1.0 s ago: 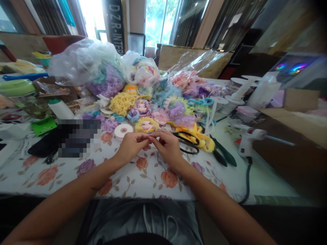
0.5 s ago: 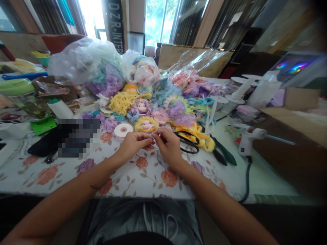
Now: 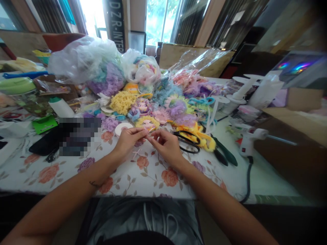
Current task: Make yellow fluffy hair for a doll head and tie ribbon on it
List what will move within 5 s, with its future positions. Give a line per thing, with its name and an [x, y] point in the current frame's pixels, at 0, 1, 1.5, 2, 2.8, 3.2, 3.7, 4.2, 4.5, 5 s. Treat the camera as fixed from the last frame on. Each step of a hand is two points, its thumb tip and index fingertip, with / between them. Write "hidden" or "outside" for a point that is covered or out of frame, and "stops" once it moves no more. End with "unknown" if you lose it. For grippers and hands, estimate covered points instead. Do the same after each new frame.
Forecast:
thin pink ribbon: [147, 135] [146, 135] [147, 134] [152, 135] [152, 138] [146, 133] [148, 129] [153, 134] [153, 136] [151, 136]
left hand: [149, 131]/[149, 132] [146, 128]/[147, 130] [149, 131]/[148, 133] [151, 132]/[153, 131] [153, 138]/[150, 139] [146, 128]/[143, 128] [136, 121]/[133, 122] [148, 136]/[146, 136] [152, 141]/[151, 142] [152, 139]/[151, 138]
right hand: [149, 138]/[151, 138] [149, 138]/[149, 141] [147, 139]/[146, 140] [153, 137]/[154, 142] [151, 145]/[158, 148] [152, 136]/[149, 141] [161, 129]/[162, 134] [161, 128]/[159, 127] [159, 129]/[155, 128] [153, 133]/[151, 132]

